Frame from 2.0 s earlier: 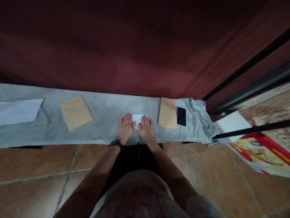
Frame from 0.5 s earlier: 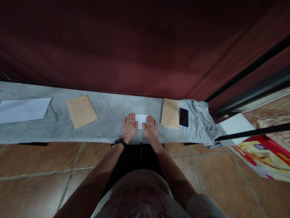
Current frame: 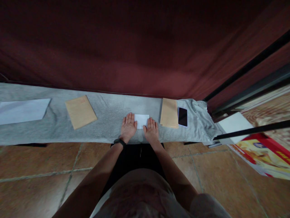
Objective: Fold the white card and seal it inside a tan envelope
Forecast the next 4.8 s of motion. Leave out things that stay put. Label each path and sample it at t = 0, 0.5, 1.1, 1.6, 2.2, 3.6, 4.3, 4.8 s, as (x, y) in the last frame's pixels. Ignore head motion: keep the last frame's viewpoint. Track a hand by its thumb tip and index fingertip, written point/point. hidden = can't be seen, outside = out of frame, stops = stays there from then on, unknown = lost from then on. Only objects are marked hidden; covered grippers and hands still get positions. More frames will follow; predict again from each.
left hand: (136, 122)/(133, 115) (136, 122)/(133, 115) (144, 129)/(144, 120) (141, 132)/(139, 121) (138, 133)/(136, 122) unknown
right hand: (144, 127)/(149, 120) (142, 131)/(143, 123) (144, 130)/(144, 123) (143, 130)/(144, 123) (143, 130)/(144, 123) (145, 133)/(148, 125) (147, 127)/(144, 124) (146, 122)/(144, 122)

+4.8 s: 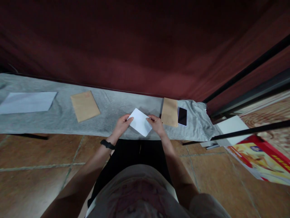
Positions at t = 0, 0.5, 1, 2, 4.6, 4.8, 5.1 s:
folded white card: (140, 122) (141, 119) (140, 117) (141, 117) (145, 119) stops
tan envelope: (85, 106) (85, 106) (85, 106) (85, 106) (115, 115) (122, 119) (123, 121)
left hand: (134, 118)/(134, 119) (134, 121)/(133, 116) (144, 129)/(145, 121) (141, 131)/(139, 121) (123, 126)/(118, 127) (132, 129)/(129, 130) (133, 130)/(130, 131)
right hand: (147, 119)/(145, 118) (151, 121)/(150, 115) (149, 123)/(148, 117) (145, 129)/(149, 120) (140, 124)/(141, 118) (137, 123)/(139, 119) (140, 125)/(136, 124)

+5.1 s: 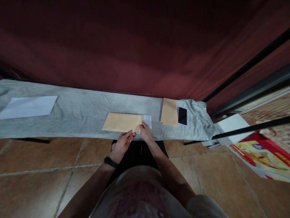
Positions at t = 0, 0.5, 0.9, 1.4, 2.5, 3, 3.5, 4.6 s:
tan envelope: (123, 122) (125, 123) (126, 125) (129, 127) (131, 130) (133, 131) (127, 126) (118, 124)
left hand: (133, 131)/(130, 132) (137, 134)/(137, 137) (135, 136)/(136, 118) (135, 136)/(138, 121) (136, 140)/(144, 129) (131, 138)/(141, 129) (128, 133)/(134, 120) (122, 132)/(120, 116)
right hand: (140, 126)/(136, 125) (142, 127)/(139, 126) (142, 129)/(138, 126) (146, 128)/(144, 127) unknown

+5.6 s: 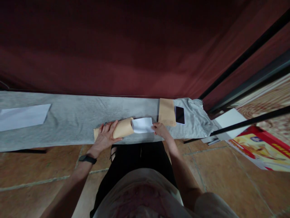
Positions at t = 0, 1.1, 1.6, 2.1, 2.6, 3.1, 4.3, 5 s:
tan envelope: (114, 130) (125, 131) (125, 130) (139, 114) (137, 117) stops
left hand: (121, 138)/(117, 122) (130, 139)/(129, 122) (130, 138)/(130, 122) (135, 128)/(131, 121) (133, 129)/(129, 122) (131, 129)/(129, 123) (143, 123)/(145, 116) (144, 133)/(146, 124)

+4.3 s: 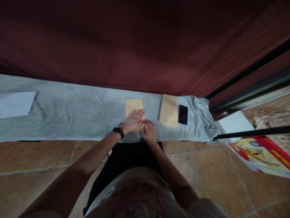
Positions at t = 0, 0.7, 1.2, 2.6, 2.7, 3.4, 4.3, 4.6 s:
left hand: (142, 121)/(145, 114) (143, 132)/(146, 123) (143, 140)/(145, 131) (133, 129)/(135, 125) (133, 128)/(134, 124) (142, 115)/(141, 108) (137, 124)/(137, 116) (132, 131)/(130, 122)
right hand: (144, 128)/(141, 124) (147, 128)/(144, 123) (138, 127)/(135, 124) (144, 129)/(141, 123) (139, 135)/(136, 128) (135, 138)/(134, 129) stops

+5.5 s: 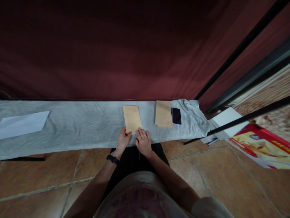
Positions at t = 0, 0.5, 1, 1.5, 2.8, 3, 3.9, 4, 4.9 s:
left hand: (131, 132)/(130, 127) (137, 130)/(135, 126) (137, 132)/(132, 126) (131, 132)/(130, 126) (138, 120)/(135, 113) (138, 118)/(136, 111) (141, 119)/(143, 113) (142, 120)/(143, 114) (143, 133)/(146, 129)
right hand: (135, 139)/(136, 131) (141, 130)/(139, 128) (137, 129)/(137, 132) (140, 135)/(137, 131) (140, 136)/(138, 130) (139, 137)/(138, 130) (139, 137)/(138, 130) (139, 137)/(138, 130) (144, 136)/(142, 130)

